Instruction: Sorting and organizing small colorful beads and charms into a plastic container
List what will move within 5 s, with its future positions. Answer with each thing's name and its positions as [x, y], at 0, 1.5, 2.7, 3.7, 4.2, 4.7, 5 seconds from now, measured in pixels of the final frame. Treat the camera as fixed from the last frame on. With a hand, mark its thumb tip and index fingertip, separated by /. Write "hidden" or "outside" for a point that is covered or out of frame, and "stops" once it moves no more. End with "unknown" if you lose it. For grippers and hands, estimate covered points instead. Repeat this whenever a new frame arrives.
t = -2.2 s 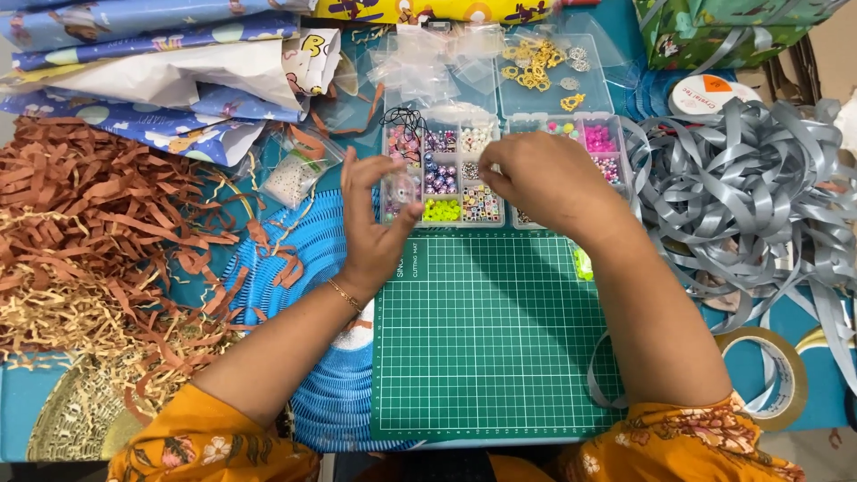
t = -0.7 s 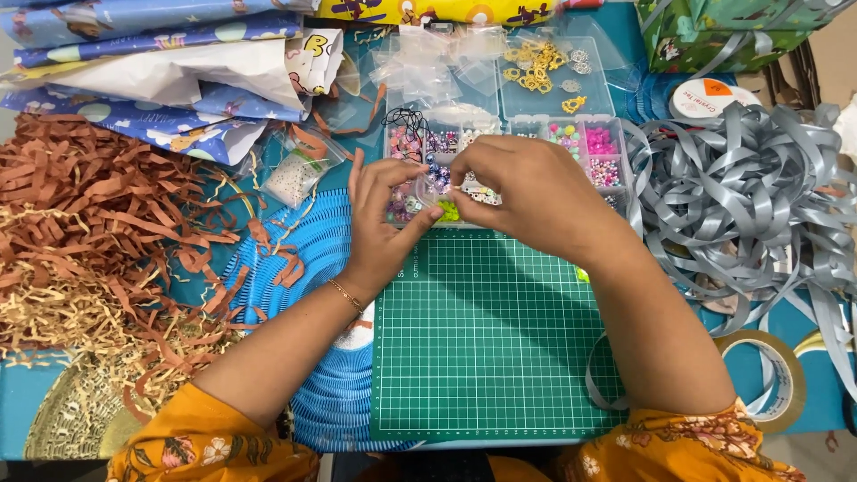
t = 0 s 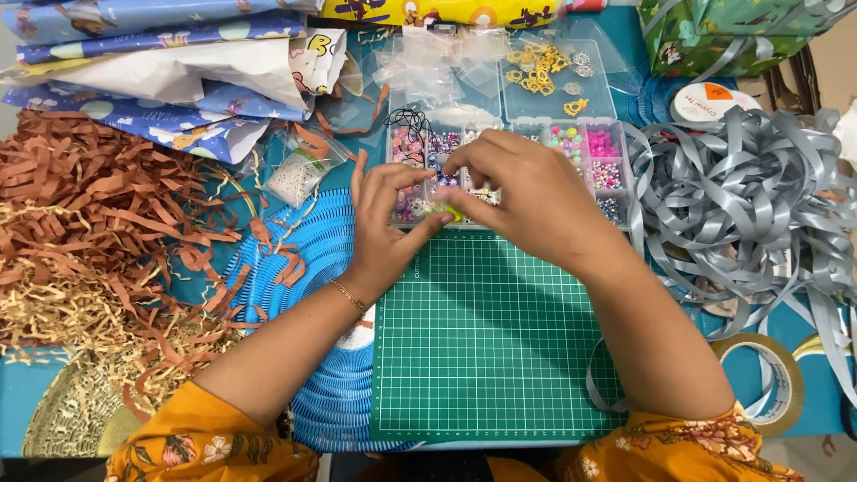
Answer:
small clear bag of letter beads: [424, 199] [427, 194] [443, 203] [428, 192] stops
right hand: [447, 194]/[448, 175] [438, 198]/[438, 185] [454, 197]/[455, 182] [507, 206]/[502, 202] [503, 191]/[497, 191] [500, 201]/[504, 199] [494, 201]/[497, 198]

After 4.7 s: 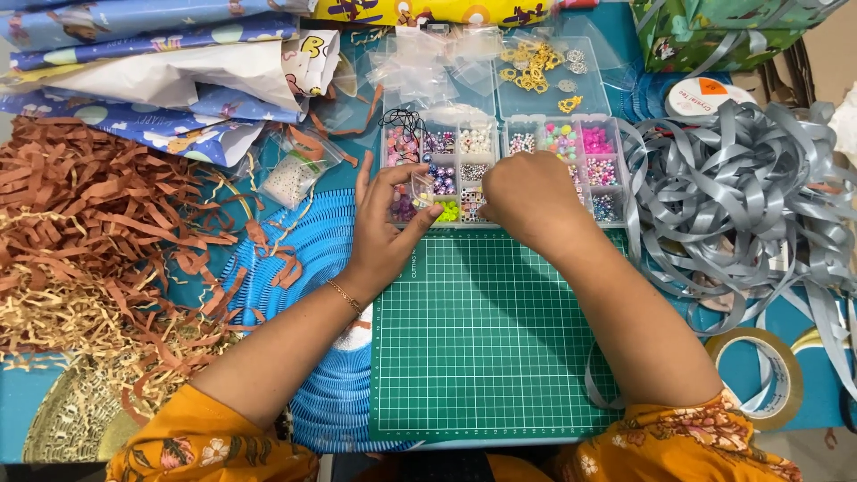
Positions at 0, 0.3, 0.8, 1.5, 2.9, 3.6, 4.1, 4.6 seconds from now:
small clear bag of letter beads: [423, 193] [423, 194] [428, 202] [431, 200] [573, 269] [560, 273] stops
small clear bag for white beads: hidden hidden hidden hidden hidden hidden [469, 133] [437, 204]
left hand: [439, 207]/[422, 175] [440, 206]/[424, 173] [449, 212]/[433, 177] [444, 205]/[436, 186] [434, 205]/[438, 191] [432, 206]/[437, 191] [434, 201]/[438, 175] [430, 201]/[438, 205]
right hand: [495, 200]/[500, 198] [490, 200]/[493, 197] [438, 189]/[439, 181] [454, 203]/[452, 200] [584, 248]/[594, 250] [490, 98]/[497, 78] [487, 135]/[479, 134] [463, 187]/[451, 171]

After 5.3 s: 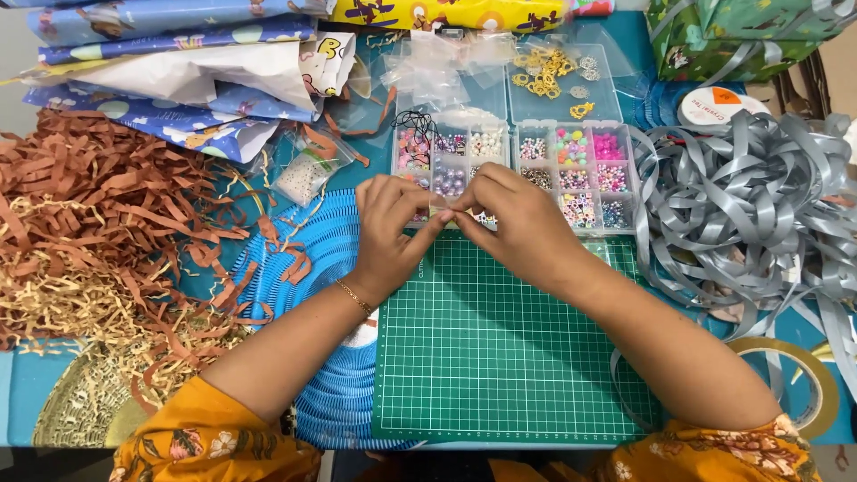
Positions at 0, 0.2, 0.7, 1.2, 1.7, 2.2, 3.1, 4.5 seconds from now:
small clear bag for white beads: [443, 214] [443, 211] [446, 190] [458, 204] [454, 216] [456, 208] [455, 221] [415, 189]
left hand: [453, 213]/[445, 205] [446, 209]/[444, 208] [452, 207]/[433, 201] [453, 226]/[471, 189] [463, 227]/[453, 181] [472, 228]/[459, 179] [471, 234]/[466, 202] [443, 196]/[427, 159]
right hand: [458, 212]/[460, 211] [460, 211]/[464, 209] [462, 183]/[465, 184] [475, 194]/[467, 205] [465, 220]/[461, 210] [487, 217]/[467, 206] [477, 237]/[471, 234] [482, 154]/[482, 152]

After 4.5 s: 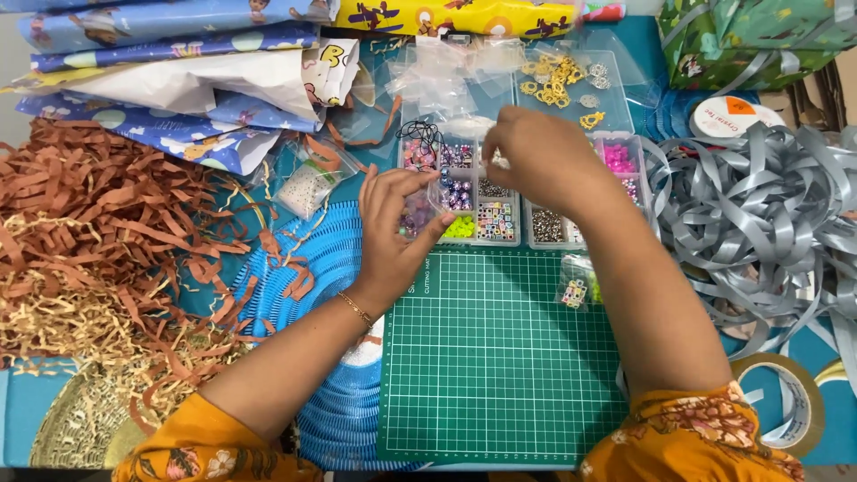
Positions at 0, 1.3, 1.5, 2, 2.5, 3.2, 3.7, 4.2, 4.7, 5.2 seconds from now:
small clear bag for white beads: [424, 206] [429, 205] [430, 205] [428, 207] [431, 209] [437, 205] stops
right hand: [492, 167]/[492, 164] [494, 157]/[493, 151] [495, 159]/[491, 151] [487, 162]/[485, 159] [460, 191]/[445, 183] [511, 152]/[509, 149] [497, 151]/[500, 149] [487, 153]/[491, 153] [482, 154]/[488, 153] [467, 206]/[462, 197]

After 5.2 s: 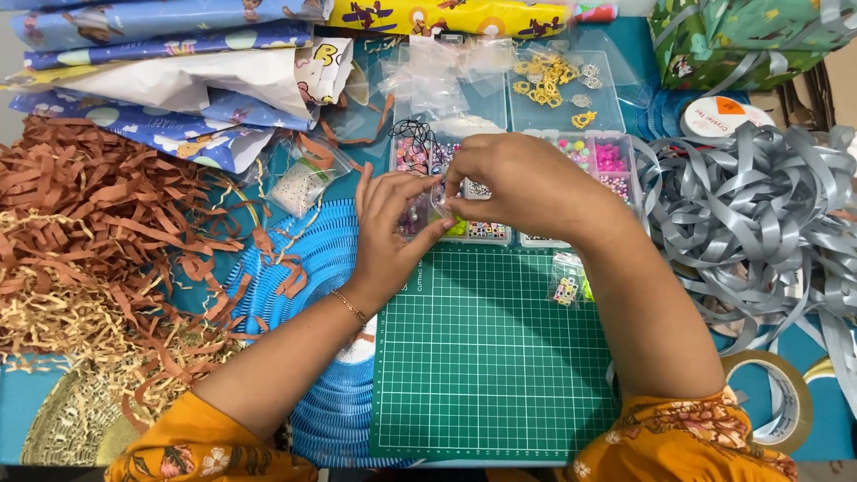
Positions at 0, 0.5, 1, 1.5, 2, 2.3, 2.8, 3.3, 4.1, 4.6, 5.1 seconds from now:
left hand: [455, 220]/[440, 181] [453, 218]/[437, 183] [450, 215]/[436, 186] [451, 218]/[437, 187] [452, 218]/[435, 189] [452, 218]/[436, 186] [456, 221]/[439, 186] [457, 221]/[438, 188] [468, 232]/[453, 190] [457, 219]/[436, 177] [457, 220]/[428, 165]
right hand: [459, 202]/[454, 194] [478, 164]/[463, 155] [486, 144]/[490, 146] [487, 145]/[486, 142] [454, 199]/[440, 186] [507, 146]/[505, 144] [503, 148]/[508, 150] [453, 183]/[443, 177] [483, 162]/[483, 155] [460, 191]/[462, 183] [451, 187]/[449, 186]

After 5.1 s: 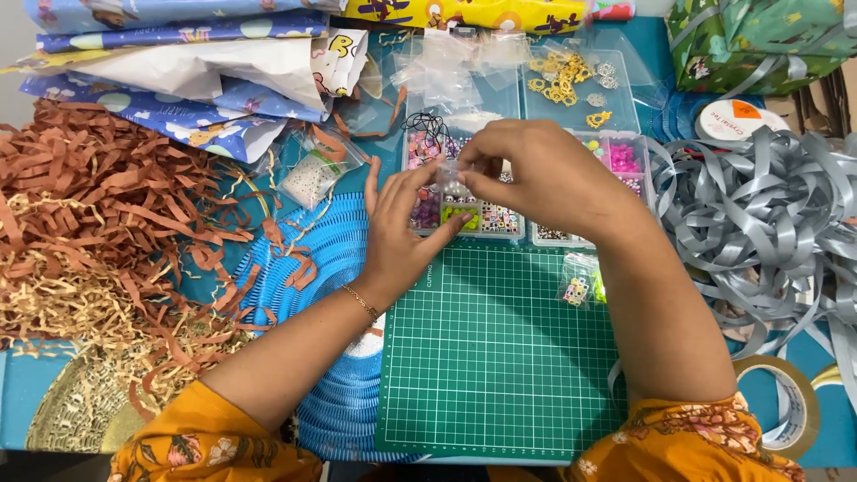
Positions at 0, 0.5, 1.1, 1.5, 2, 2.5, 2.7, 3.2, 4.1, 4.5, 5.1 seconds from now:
small clear bag for white beads: [454, 186] [452, 198] [502, 224] [545, 293] [543, 290] [551, 283] stops
small empty clear zip bag: hidden hidden hidden hidden hidden hidden hidden hidden [504, 99] [458, 201] [459, 216]
left hand: [470, 216]/[443, 159] [454, 207]/[446, 186] [443, 218]/[448, 189] [444, 215]/[447, 197] [446, 219]/[453, 203] [473, 242]/[477, 232] [471, 242]/[479, 235] [466, 235]/[474, 228] [458, 225]/[468, 214] [450, 206]/[449, 196] [456, 214]/[457, 208]
right hand: [466, 182]/[464, 181] [465, 189]/[465, 193] [502, 216]/[507, 221] [552, 288]/[553, 288] [561, 308]/[551, 293] [571, 137]/[570, 134] [516, 96]/[525, 90] [502, 89]/[508, 87] [515, 86]/[518, 95] [480, 196]/[470, 198] [472, 212]/[468, 209]

